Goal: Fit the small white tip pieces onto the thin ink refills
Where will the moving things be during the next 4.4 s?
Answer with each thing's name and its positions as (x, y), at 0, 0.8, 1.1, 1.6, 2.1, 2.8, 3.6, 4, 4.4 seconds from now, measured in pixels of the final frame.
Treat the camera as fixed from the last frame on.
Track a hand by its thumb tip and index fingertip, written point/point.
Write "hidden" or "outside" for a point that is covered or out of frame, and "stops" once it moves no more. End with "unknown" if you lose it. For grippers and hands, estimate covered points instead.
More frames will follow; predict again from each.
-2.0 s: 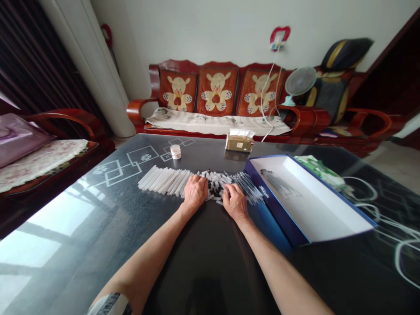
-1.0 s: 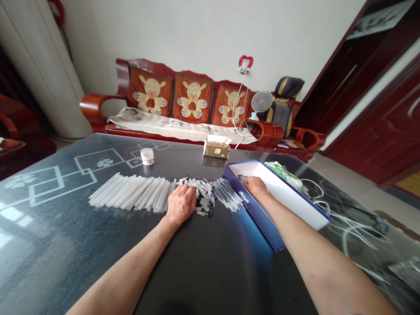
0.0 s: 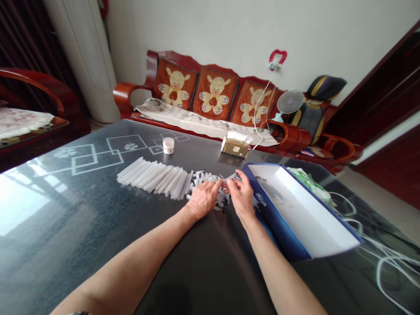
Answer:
translucent white pen barrel: (229, 178) (197, 184) stops
left hand: (216, 190)/(222, 180) (214, 186)/(215, 183) stops
right hand: (230, 179)/(235, 170) (221, 182)/(219, 183) (220, 185)/(219, 180) (220, 186)/(219, 181) (221, 185)/(220, 180) (222, 183)/(219, 184) (222, 183)/(221, 181) (222, 185)/(221, 183) (220, 186)/(219, 180)

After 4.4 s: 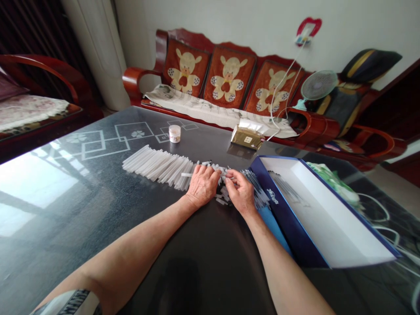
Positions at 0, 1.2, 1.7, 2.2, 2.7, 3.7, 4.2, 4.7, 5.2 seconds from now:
translucent white pen barrel: (200, 176) (211, 157) (211, 156) (203, 158) (225, 172) (213, 174) (201, 163) (204, 165) (171, 133)
thin ink refill: hidden (220, 170) (218, 172) (255, 180) hidden hidden hidden hidden hidden
left hand: (218, 177)/(220, 173) (212, 159)/(211, 163) (211, 159)/(209, 163) (210, 160)/(212, 164) (221, 177)/(225, 174) (225, 171)/(226, 180) (215, 162)/(217, 168) (216, 166)/(216, 168) (172, 142)/(174, 143)
right hand: (226, 179)/(226, 172) (230, 173)/(230, 173) (226, 178)/(222, 175) (259, 181)/(256, 180) (243, 168)/(238, 170) (252, 147)/(246, 149) (221, 170)/(224, 169) (237, 184)/(232, 184) (236, 184)/(231, 184)

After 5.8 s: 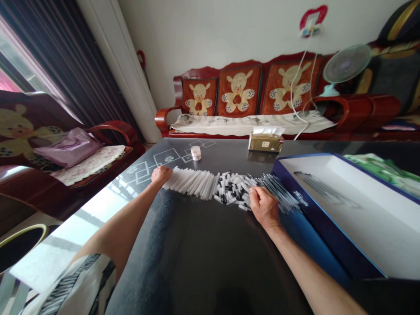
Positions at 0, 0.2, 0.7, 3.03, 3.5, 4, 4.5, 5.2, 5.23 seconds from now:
left hand: (171, 171)/(170, 172) (178, 164)/(179, 167) (235, 183)/(235, 185) unknown

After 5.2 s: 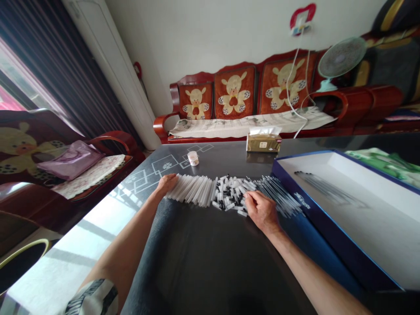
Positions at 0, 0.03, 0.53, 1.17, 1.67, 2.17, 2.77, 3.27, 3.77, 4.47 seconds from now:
left hand: (177, 178)/(177, 176) (177, 178)/(177, 175) (174, 175)/(176, 175) (170, 175)/(173, 175) (169, 184)/(171, 183) (169, 182)/(172, 179) (164, 185)/(165, 178) unknown

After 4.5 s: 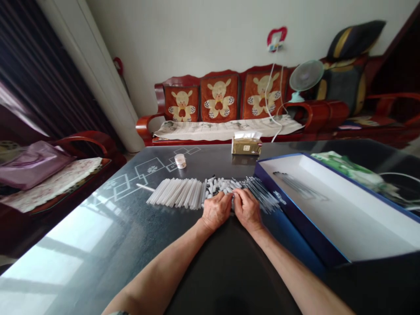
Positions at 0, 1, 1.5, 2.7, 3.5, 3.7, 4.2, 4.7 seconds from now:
translucent white pen barrel: hidden (309, 189) hidden (216, 197) stops
right hand: (237, 195)/(232, 192) (312, 186)/(310, 189) unknown

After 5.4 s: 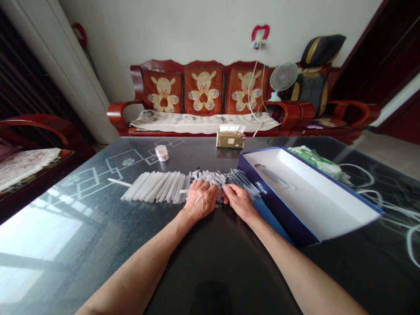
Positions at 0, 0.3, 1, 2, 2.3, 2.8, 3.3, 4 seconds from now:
translucent white pen barrel: (199, 189) (195, 190) (199, 188) (194, 186) (195, 181) (210, 176) (220, 183) (216, 178)
thin ink refill: hidden hidden hidden (219, 187) (234, 176) (241, 179) hidden hidden
left hand: (218, 191)/(215, 193) (215, 188)/(213, 189) (217, 190)/(219, 186) (216, 189)/(216, 182) (212, 186)/(219, 180) (207, 184)/(213, 185) (219, 194)/(228, 188) (218, 183)/(219, 185)
right hand: (224, 186)/(221, 192) (230, 184)/(228, 182) (223, 190)/(221, 189) (229, 191)/(222, 188) (245, 178)/(241, 178) (242, 177)/(239, 177) (233, 167)/(235, 169) (223, 170)/(221, 169)

